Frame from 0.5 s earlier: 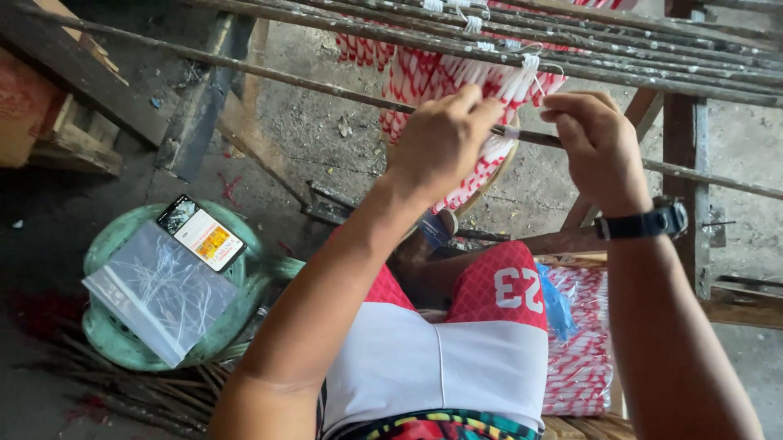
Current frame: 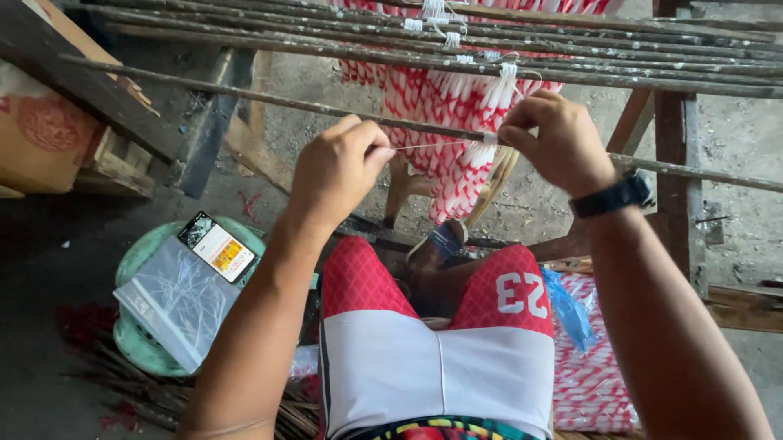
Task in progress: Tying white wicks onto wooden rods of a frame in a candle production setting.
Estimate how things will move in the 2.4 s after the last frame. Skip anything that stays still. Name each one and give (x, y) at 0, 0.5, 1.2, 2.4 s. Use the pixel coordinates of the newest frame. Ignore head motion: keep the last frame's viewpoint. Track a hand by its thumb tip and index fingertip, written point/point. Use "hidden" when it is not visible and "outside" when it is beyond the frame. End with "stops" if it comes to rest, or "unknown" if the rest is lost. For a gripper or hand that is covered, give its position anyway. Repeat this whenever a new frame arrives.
white wick string: (443, 144) (514, 120) (512, 115) (545, 103)
left hand: (388, 153)/(384, 152) (508, 129)/(499, 124) (533, 45)/(516, 30) (543, 116)/(534, 99)
right hand: (506, 135)/(509, 130) (524, 108)/(527, 110) (507, 112)/(508, 118) (557, 95)/(554, 95)

